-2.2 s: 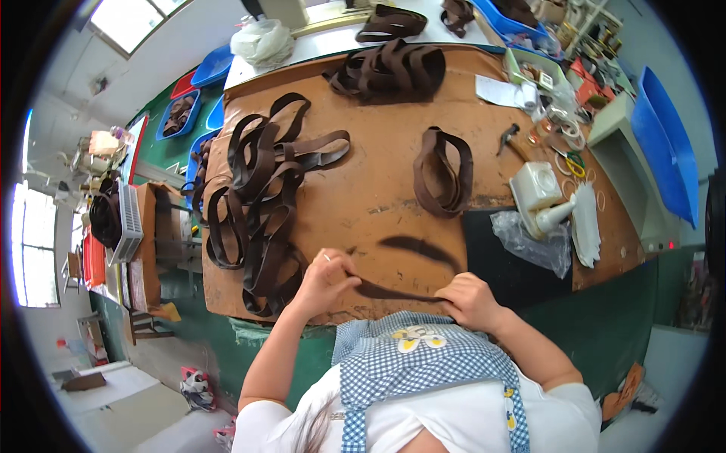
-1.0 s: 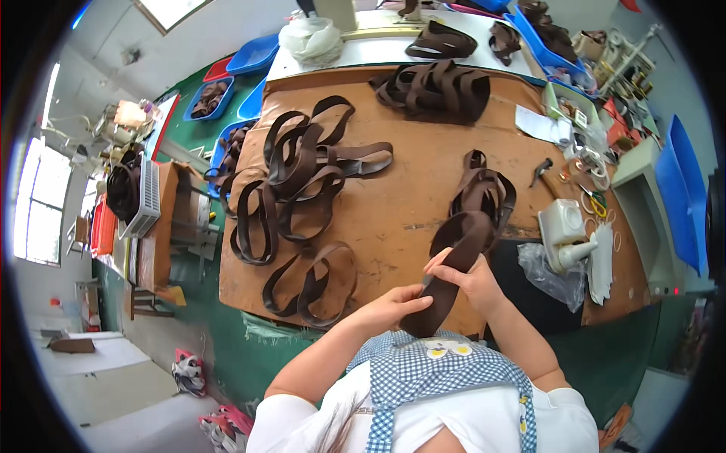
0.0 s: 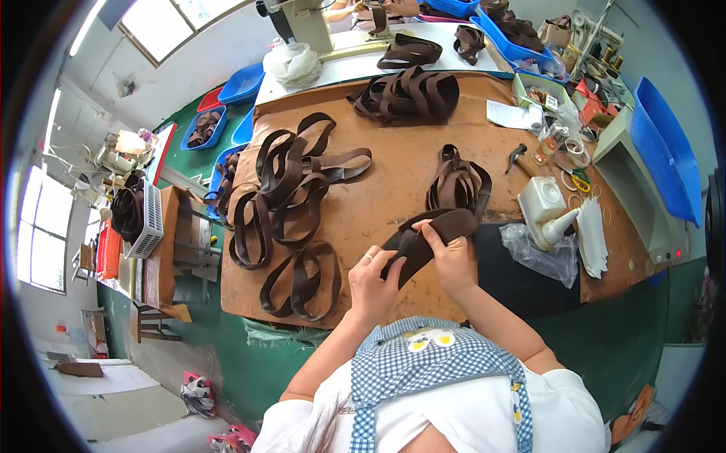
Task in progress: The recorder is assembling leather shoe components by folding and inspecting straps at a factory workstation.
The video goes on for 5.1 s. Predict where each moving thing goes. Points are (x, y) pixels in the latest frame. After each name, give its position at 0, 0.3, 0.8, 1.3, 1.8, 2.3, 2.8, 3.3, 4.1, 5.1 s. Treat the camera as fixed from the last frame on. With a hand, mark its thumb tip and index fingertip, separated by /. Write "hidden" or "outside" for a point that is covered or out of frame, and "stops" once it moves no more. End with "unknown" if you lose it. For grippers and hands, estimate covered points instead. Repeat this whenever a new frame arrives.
brown leather strap loop: (425, 241) (419, 243) (442, 286) (452, 313) (441, 318) (441, 310) (440, 308) (427, 303) (425, 316) (385, 215)
left hand: (399, 260)/(396, 255) (401, 278)/(409, 262) (420, 299)/(420, 289) (441, 315)/(440, 307) (409, 316)/(403, 304) (411, 310)/(401, 302) (415, 320)/(408, 308) (407, 321)/(399, 310) (409, 325)/(400, 314) (327, 253)/(314, 248)
right hand: (428, 226)/(418, 230) (423, 233)/(417, 237) (436, 280)/(437, 268) (460, 304)/(453, 304) (421, 307)/(420, 310) (428, 299)/(425, 304) (420, 308)/(416, 312) (419, 311)/(417, 312) (425, 311)/(421, 310) (400, 254)/(402, 250)

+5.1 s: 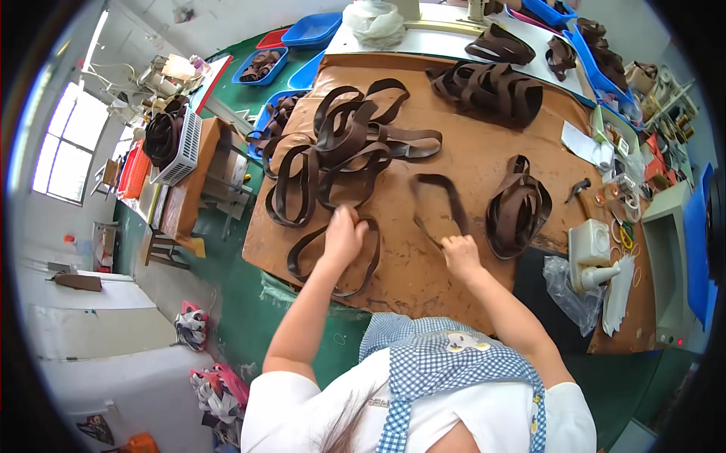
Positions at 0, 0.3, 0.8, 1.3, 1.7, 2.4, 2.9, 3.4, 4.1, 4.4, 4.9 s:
brown leather strap loop: (440, 210) (457, 213) stops
brown leather strap loop: (356, 258) (353, 255) (464, 267) (479, 266) (472, 266) (471, 286) (463, 316) (459, 319) (456, 329) (460, 326) (466, 338)
left hand: (370, 233)/(357, 224) (374, 282)/(364, 271) (432, 310)/(449, 300) (448, 287)/(442, 279) (450, 270)/(447, 266) (448, 310)/(456, 302) (462, 330)/(463, 324) (451, 319)/(443, 306) (438, 330)/(435, 317) (438, 335)/(435, 322) (454, 329)/(451, 316)
right hand: (442, 252)/(445, 249) (438, 255)/(442, 241) (459, 283)/(450, 276) (476, 263)/(470, 258) (485, 251)/(477, 249) (467, 284)/(469, 275) (481, 320)/(475, 317) (467, 309)/(462, 310) (457, 326)/(453, 327) (464, 329)/(461, 329) (470, 321)/(466, 323)

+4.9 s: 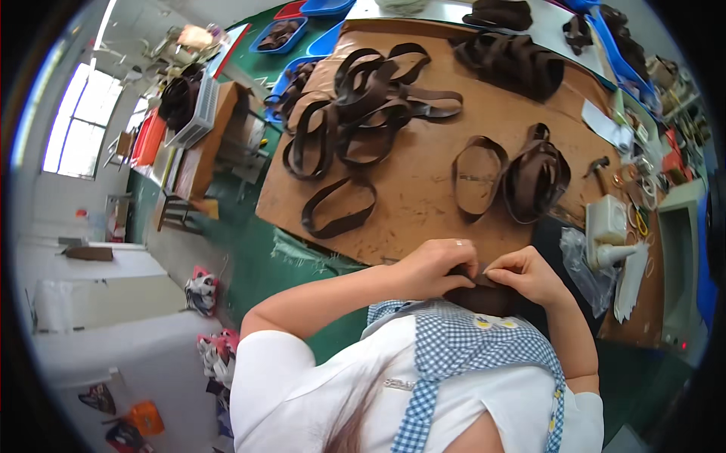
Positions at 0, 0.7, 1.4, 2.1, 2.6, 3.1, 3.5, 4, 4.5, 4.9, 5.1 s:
brown leather strap loop: (485, 294) (477, 285) (486, 187) (473, 171) stops
brown leather strap loop: (339, 206) (339, 206) (339, 206) (432, 223) (470, 231) (471, 195) (478, 201) (488, 252) (481, 278) (470, 282) (466, 285)
left hand: (473, 285)/(471, 270) (461, 285)/(458, 266) (364, 182)/(354, 164) (428, 227)/(432, 220) (429, 297)/(446, 282) (462, 219)/(456, 210) (464, 231)/(478, 219) (463, 260)/(474, 249) (474, 287)/(475, 280) (464, 288)/(462, 278) (453, 283)/(448, 270)
right hand: (489, 279)/(485, 281) (470, 277)/(464, 275) (460, 228)/(461, 225) (435, 223)/(429, 221) (487, 267)/(477, 273) (490, 213)/(482, 204) (497, 203)/(483, 201) (486, 235)/(484, 226) (520, 280)/(510, 286) (472, 280)/(467, 282) (475, 276)/(470, 280)

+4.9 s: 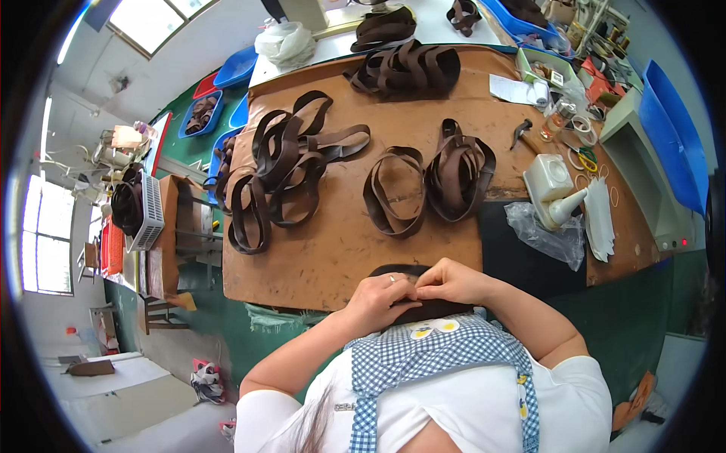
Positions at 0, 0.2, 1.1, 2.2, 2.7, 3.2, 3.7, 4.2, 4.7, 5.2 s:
brown leather strap loop: (417, 297) (414, 300) (419, 291) (411, 305) (411, 300) (398, 192) (401, 172) (392, 174) stops
brown leather strap loop: (296, 190) (296, 190) (296, 190) (296, 190) (296, 190) (296, 190) (309, 180) (384, 235) (400, 237) (407, 231)
left hand: (414, 304)/(407, 296) (402, 303)/(392, 294) (419, 308)/(410, 297) (400, 311)/(386, 299) (396, 302)/(386, 289) (332, 204)/(321, 187) (327, 207)/(322, 198) (382, 272)/(395, 258) (399, 284)/(395, 275) (392, 258)/(392, 252)
right hand: (420, 293)/(418, 297) (422, 289)/(420, 293) (416, 298)/(415, 301) (411, 299)/(409, 299) (403, 293)/(400, 292) (404, 259)/(392, 245) (408, 228)/(395, 203) (383, 247)/(370, 244) (409, 251)/(396, 246) (406, 233)/(398, 236)

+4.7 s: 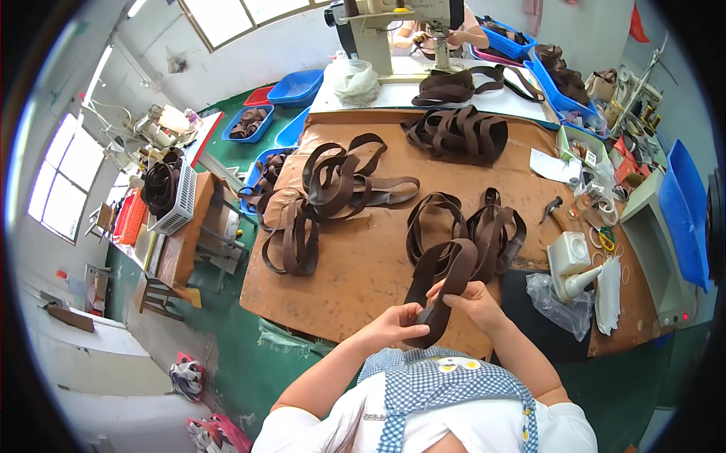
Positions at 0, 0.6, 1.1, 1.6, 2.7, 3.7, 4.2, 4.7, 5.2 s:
brown leather strap loop: (440, 288) (448, 284) (440, 268) (457, 310) (443, 340) (445, 343) (449, 335) (434, 339) (440, 346)
left hand: (427, 330)/(424, 321) (427, 306)/(428, 300) (429, 306)/(436, 299) (438, 335)/(437, 326) (432, 342)/(427, 332) (433, 351)/(425, 338) (437, 348)/(434, 340) (424, 353)/(419, 342) (423, 354)/(416, 342)
right hand: (445, 301)/(435, 295) (446, 285)/(439, 287) (449, 279)/(441, 279) (452, 315)/(453, 302) (441, 335)/(437, 337) stops

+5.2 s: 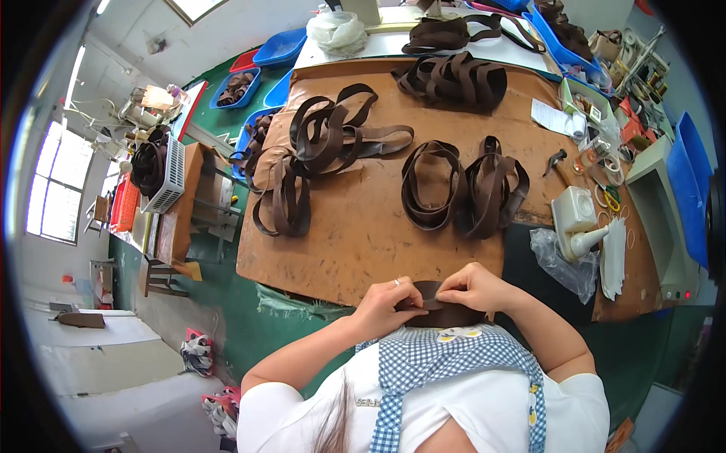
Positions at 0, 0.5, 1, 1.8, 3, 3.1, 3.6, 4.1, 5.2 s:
brown leather strap loop: (440, 308) (427, 304) (440, 188) hidden hidden hidden hidden hidden hidden
brown leather strap loop: (285, 198) (285, 198) (285, 198) (326, 243) (381, 256) (382, 254) (388, 258) (394, 251) (396, 242)
bundle of brown leather straps: hidden hidden (439, 186) (436, 181) (457, 220) (456, 219) (463, 203) (534, 80) (515, 86)
left hand: (422, 316)/(414, 304) (419, 310)/(414, 299) (330, 207)/(312, 193) (317, 253)/(315, 249) (364, 267)/(361, 263) (362, 270)/(360, 264) (370, 274)/(367, 269) (378, 266)/(375, 261) (383, 257)/(379, 253)
right hand: (442, 299)/(438, 299) (430, 299)/(428, 298) (433, 245)/(433, 240) (423, 228)/(424, 215) (445, 262)/(447, 243) (452, 262)/(451, 243) (465, 257)/(460, 244) (522, 136)/(521, 121) (484, 212)/(488, 207)

